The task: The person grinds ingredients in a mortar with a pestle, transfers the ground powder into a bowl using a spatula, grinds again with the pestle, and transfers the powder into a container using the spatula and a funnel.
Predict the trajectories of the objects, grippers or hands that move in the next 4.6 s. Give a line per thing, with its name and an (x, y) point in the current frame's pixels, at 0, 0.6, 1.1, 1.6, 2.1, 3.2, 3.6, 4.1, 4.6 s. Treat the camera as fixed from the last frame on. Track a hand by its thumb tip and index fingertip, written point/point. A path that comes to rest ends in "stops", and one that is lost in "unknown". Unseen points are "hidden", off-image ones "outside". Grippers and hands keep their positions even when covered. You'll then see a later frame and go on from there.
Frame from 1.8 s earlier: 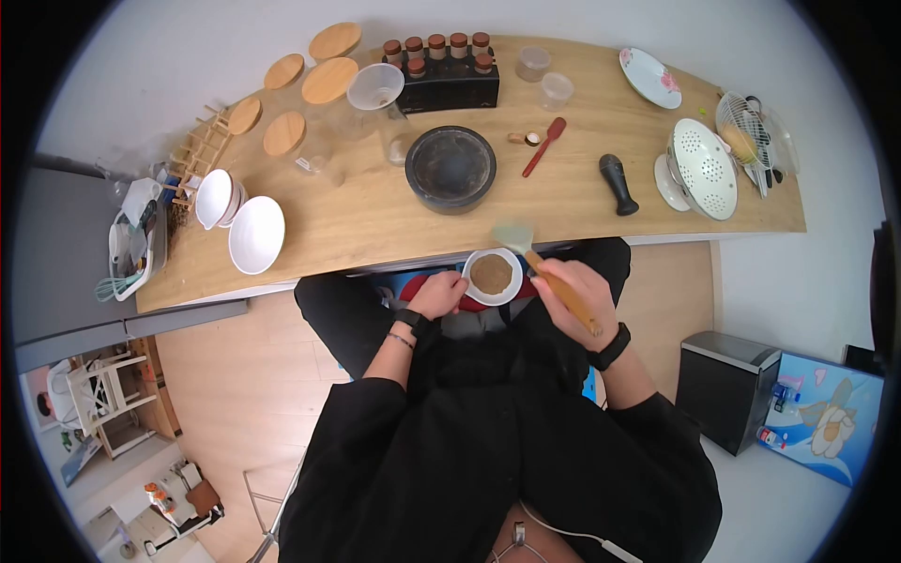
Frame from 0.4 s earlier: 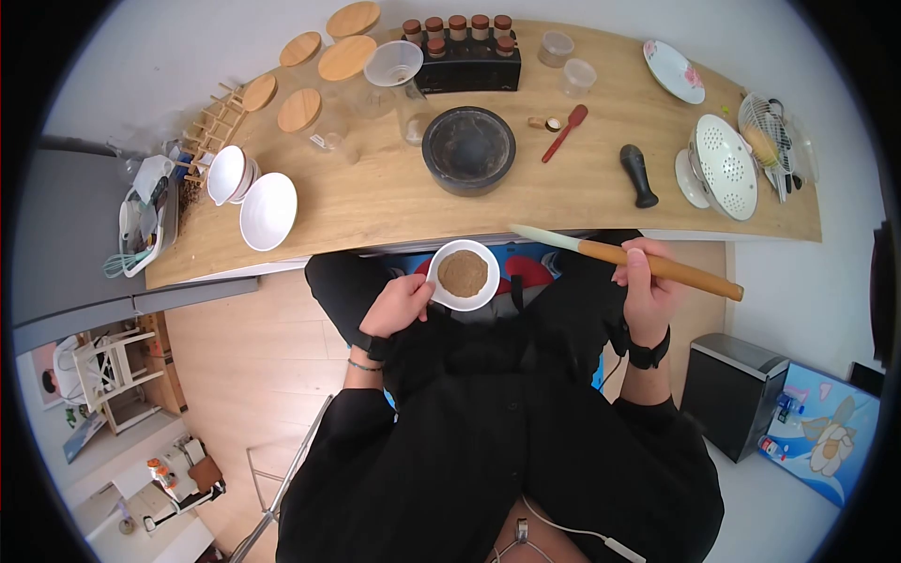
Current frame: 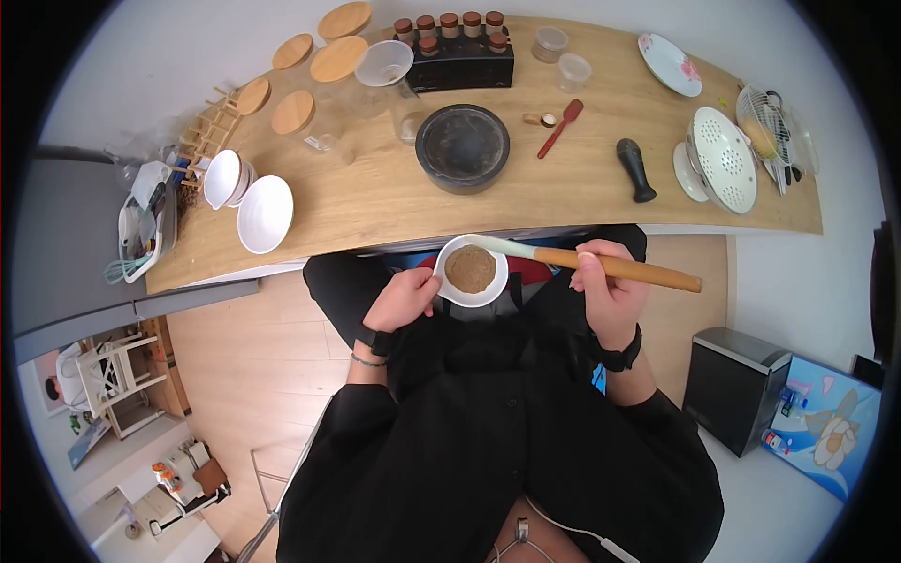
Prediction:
small white bowl with brown powder: (470, 270) (471, 269) (469, 271) (467, 270) (467, 270) (430, 239) (388, 209) (374, 197) (375, 196)
mint green spoon spatula with wooden handle: (580, 260) (585, 253) (597, 251) (583, 253) (581, 252) (625, 225) (596, 186) (570, 199) (561, 209)
left hand: (440, 278)/(435, 297) (440, 276)/(435, 296) (438, 277)/(433, 297) (436, 278)/(431, 297) (438, 277)/(431, 297) (394, 254)/(398, 276) (360, 234)/(367, 254) (358, 223)/(367, 245) (434, 156)/(420, 154)
right hand: (586, 255)/(581, 249) (595, 248)/(590, 241) (601, 246)/(600, 240) (588, 247)/(586, 243) (596, 242)/(592, 239) (656, 230)/(656, 216) (630, 199)/(623, 182) (585, 214)/(581, 198) (576, 231)/(569, 217)

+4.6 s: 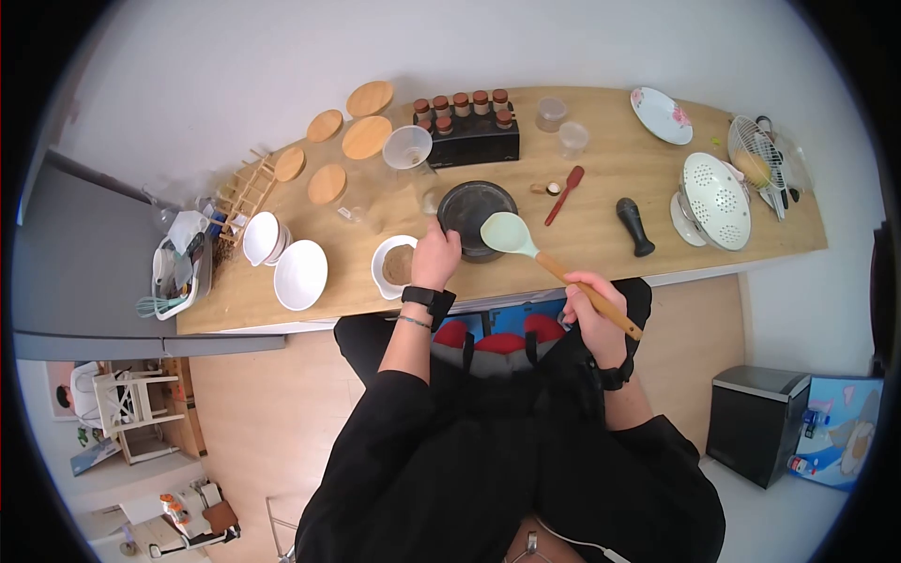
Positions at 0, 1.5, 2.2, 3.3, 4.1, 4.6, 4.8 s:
mint green spoon spatula with wooden handle: (559, 272) (569, 221) (581, 230) (548, 236) stops
dark stone mortar: (477, 220) (484, 241) stops
left hand: (452, 229)/(440, 227) (418, 175)/(379, 120) (430, 186)/(390, 144) (424, 283)/(419, 277) (514, 539)/(558, 536) (544, 494)/(551, 498) (542, 495)/(557, 495)
right hand: (573, 289)/(566, 278) (616, 212)/(603, 220) (624, 218)/(611, 228) (574, 224)/(562, 225) (561, 226)/(550, 230) stops

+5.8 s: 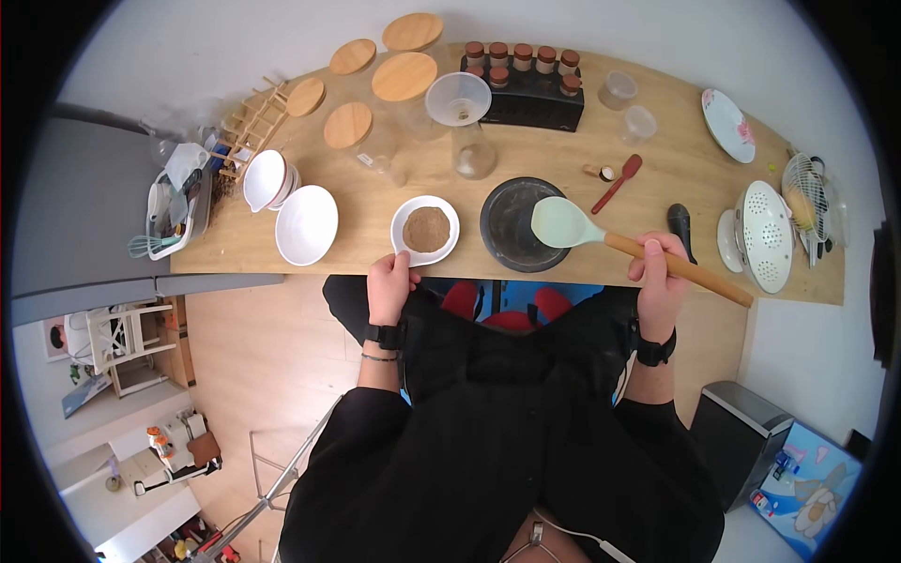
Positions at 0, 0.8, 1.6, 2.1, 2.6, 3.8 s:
small white bowl with brown powder: (425, 231) (468, 233) (477, 236) (472, 220) (456, 175) (474, 189)
mint green spoon spatula with wooden handle: (633, 248) (627, 268) (618, 239) (627, 224) (616, 120) (614, 188)
left hand: (405, 252)/(413, 272) (428, 251)/(423, 274) (440, 250)/(437, 277) (431, 235)/(434, 264) (410, 196)/(417, 224) (426, 201)/(430, 227)
right hand: (649, 241)/(640, 239) (628, 262)/(625, 260) (664, 225)/(645, 228) (688, 218)/(664, 220) (675, 126)/(648, 122) (624, 173)/(615, 177)

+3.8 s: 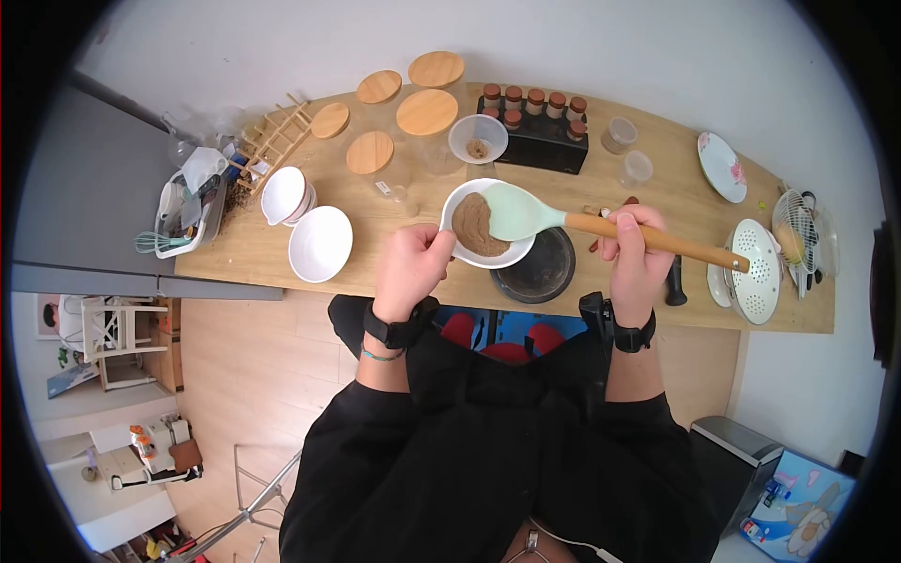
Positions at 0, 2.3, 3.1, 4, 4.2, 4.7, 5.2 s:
small white bowl with brown powder: (487, 224) (473, 203) (455, 224) (453, 245) stops
mint green spoon spatula with wooden handle: (612, 228) (630, 173) (633, 191) (623, 255) (602, 257) (550, 215) (545, 208)
left hand: (447, 231)/(447, 255) (435, 217)/(439, 243) (422, 239)/(426, 263) (455, 191)/(417, 159) (506, 170)/(483, 98) (514, 166)/(509, 121) (504, 164)/(505, 122)
right hand: (622, 216)/(613, 219) (679, 185)/(657, 176) (676, 213)/(659, 193) (633, 269)/(615, 250) (611, 274)/(596, 258) (543, 256)/(552, 221) (538, 247)/(544, 215)

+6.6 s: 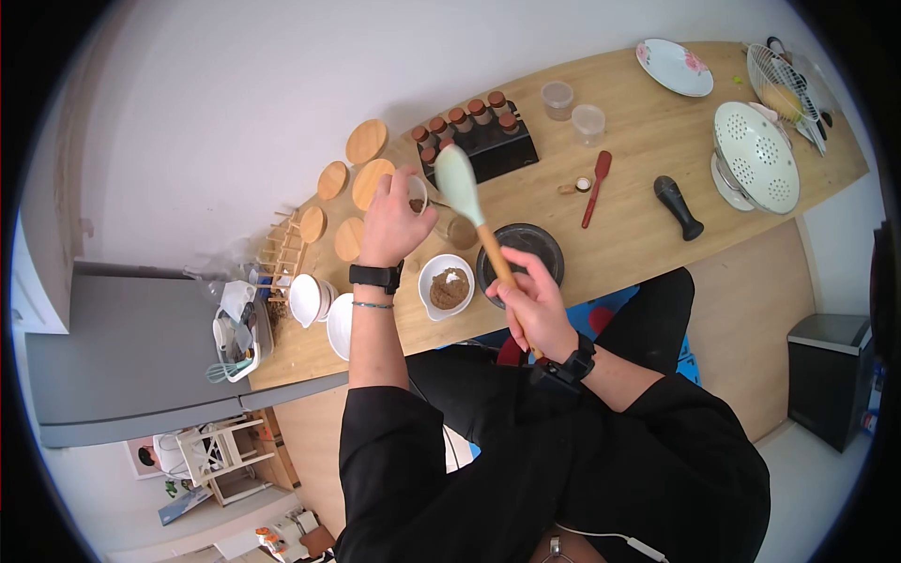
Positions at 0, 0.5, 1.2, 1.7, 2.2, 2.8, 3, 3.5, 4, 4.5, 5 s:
small white bowl with brown powder: (446, 286) (446, 286) (446, 286) (446, 286) (446, 286) (438, 290) (434, 297) (452, 295) (436, 288) (425, 265) (430, 265)
mint green spoon spatula with wooden handle: (487, 242) (505, 238) (496, 243) (514, 245) (577, 259) (558, 284) (536, 298) (537, 285) (565, 247) (500, 184) (479, 222)
left hand: (428, 207)/(414, 172) (428, 211)/(413, 173) (424, 212)/(411, 173) (425, 213)/(411, 172) (397, 238)/(367, 220) (427, 310)/(440, 325) (417, 318)/(431, 333) (429, 318)/(440, 337) (412, 311)/(428, 331) (400, 292)/(418, 309) unknown
right hand: (506, 285)/(504, 251) (506, 287)/(507, 256) (506, 289)/(504, 257) (526, 286)/(524, 252) (587, 302)/(561, 275) (566, 286)/(559, 285) (534, 298)/(527, 296) (543, 276)/(536, 282) (625, 218)/(600, 229) (549, 178)/(529, 177) (506, 239)/(486, 233)

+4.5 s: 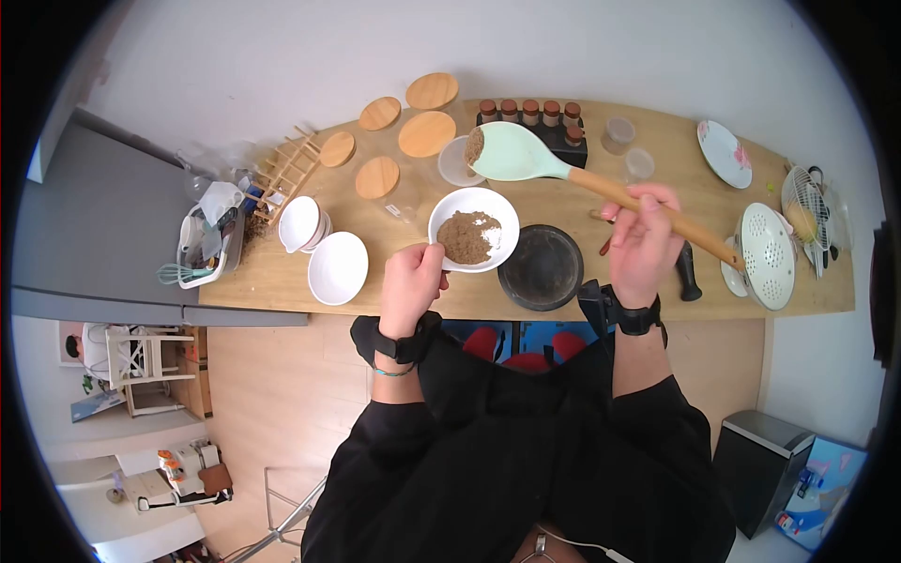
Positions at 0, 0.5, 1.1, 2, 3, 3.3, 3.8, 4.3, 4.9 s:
mint green spoon spatula with wooden handle: (602, 186) (583, 210) (594, 234) (588, 188) (590, 228) (605, 226) (588, 196) (628, 238) (599, 234)
right hand: (647, 201)/(630, 192) (600, 235)/(587, 221) (623, 225)/(608, 229) (620, 200)/(606, 188) (622, 216)/(607, 220) (651, 216)/(633, 218) (614, 208)/(601, 196) (646, 237)/(639, 231) (598, 229)/(592, 230)

